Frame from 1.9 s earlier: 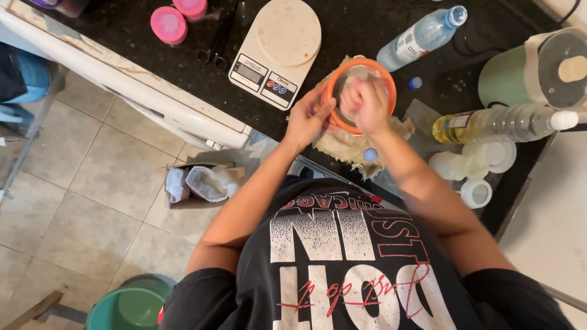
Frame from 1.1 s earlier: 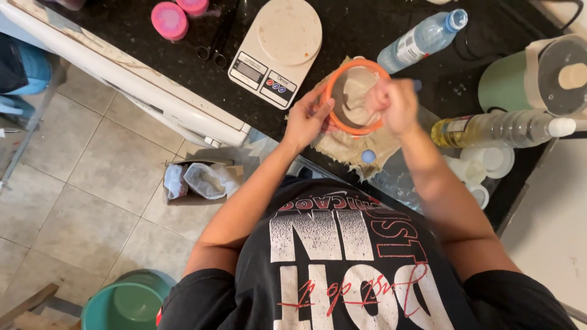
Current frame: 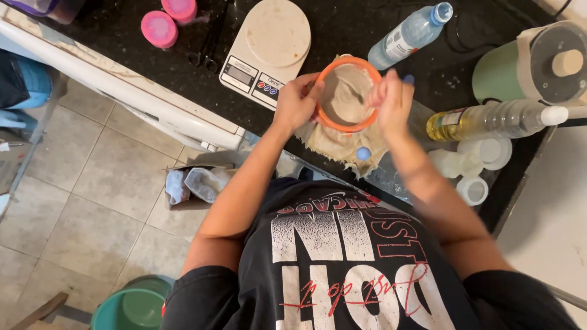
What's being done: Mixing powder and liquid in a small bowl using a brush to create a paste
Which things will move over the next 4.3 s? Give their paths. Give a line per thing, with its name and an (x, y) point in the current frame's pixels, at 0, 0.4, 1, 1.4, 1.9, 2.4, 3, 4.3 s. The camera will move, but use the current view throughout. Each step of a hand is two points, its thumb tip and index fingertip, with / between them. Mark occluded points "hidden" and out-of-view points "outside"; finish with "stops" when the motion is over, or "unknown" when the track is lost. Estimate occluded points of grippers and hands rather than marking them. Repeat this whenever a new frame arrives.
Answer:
left hand: (321, 81)/(327, 78) (323, 84)/(329, 75) (323, 85)/(329, 76) (321, 85)/(324, 77) (321, 86)/(325, 78) (323, 85)/(327, 77) (324, 85)/(328, 77) (368, 93)/(372, 88)
right hand: (389, 73)/(384, 101) (363, 46)/(356, 69) (352, 53)/(351, 71) (380, 87)/(379, 107) (366, 79)/(372, 107) (353, 82)/(362, 105) (347, 92)/(362, 111) (388, 99)/(380, 98)

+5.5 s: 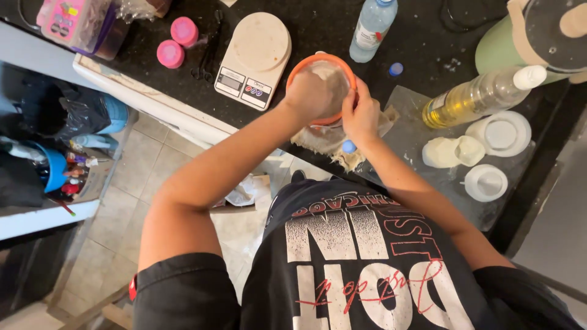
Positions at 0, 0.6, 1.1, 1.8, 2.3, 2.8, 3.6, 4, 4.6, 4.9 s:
orange-rimmed tub: (322, 90) (318, 89) (311, 91) (310, 87) stops
blue-handled mixing utensil: hidden (326, 97) (301, 90) (320, 93) (319, 83) hidden hidden hidden hidden hidden
left hand: (320, 94)/(316, 98) (291, 105)/(287, 116) (287, 102)/(282, 85) (293, 112)/(280, 95) (296, 113)/(284, 100) (296, 112)/(285, 100) (294, 112)/(283, 100) (286, 98)/(287, 87) stops
right hand: (351, 91)/(349, 77) (329, 101)/(328, 97) (315, 90)/(315, 90) (338, 92)/(330, 92) (341, 93)/(334, 89) (328, 74)/(328, 79) (331, 93)/(333, 95) (322, 74)/(329, 83) (334, 83)/(333, 89) (342, 89)/(343, 90)

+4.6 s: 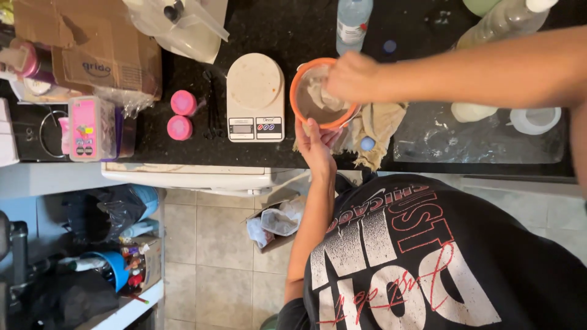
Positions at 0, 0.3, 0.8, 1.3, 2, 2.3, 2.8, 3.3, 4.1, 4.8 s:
blue-handled mixing utensil: hidden hidden hidden hidden hidden hidden hidden (350, 92) (335, 70) (338, 75)
right hand: (345, 83)/(346, 89) (357, 86)/(359, 87) (354, 72)/(358, 75) (344, 82)/(348, 79) (323, 102)/(320, 104) (353, 79)/(357, 84) (328, 85)/(336, 86) (348, 81)/(352, 81) (342, 75)/(355, 69) (346, 79)/(348, 76)

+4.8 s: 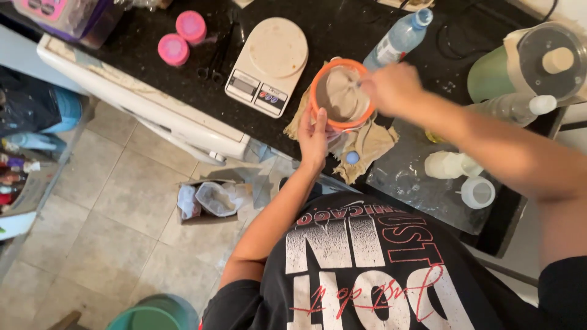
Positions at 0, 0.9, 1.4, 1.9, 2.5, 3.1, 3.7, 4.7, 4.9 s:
blue-handled mixing utensil: (359, 84) (363, 113) (363, 113) (363, 113) (363, 113) (346, 108) (336, 83) (343, 89) (346, 91)
blue plastic water bottle: (398, 41) (401, 47) (415, 65) (413, 64) (394, 30) (384, 35) stops
right hand: (364, 91)/(365, 90) (388, 55)/(408, 23) (405, 79)/(393, 50) (401, 76)/(390, 48) (377, 33)/(409, 8) (348, 120)/(356, 107) (335, 83)/(341, 84) (347, 92)/(353, 92) (370, 96)/(372, 101)

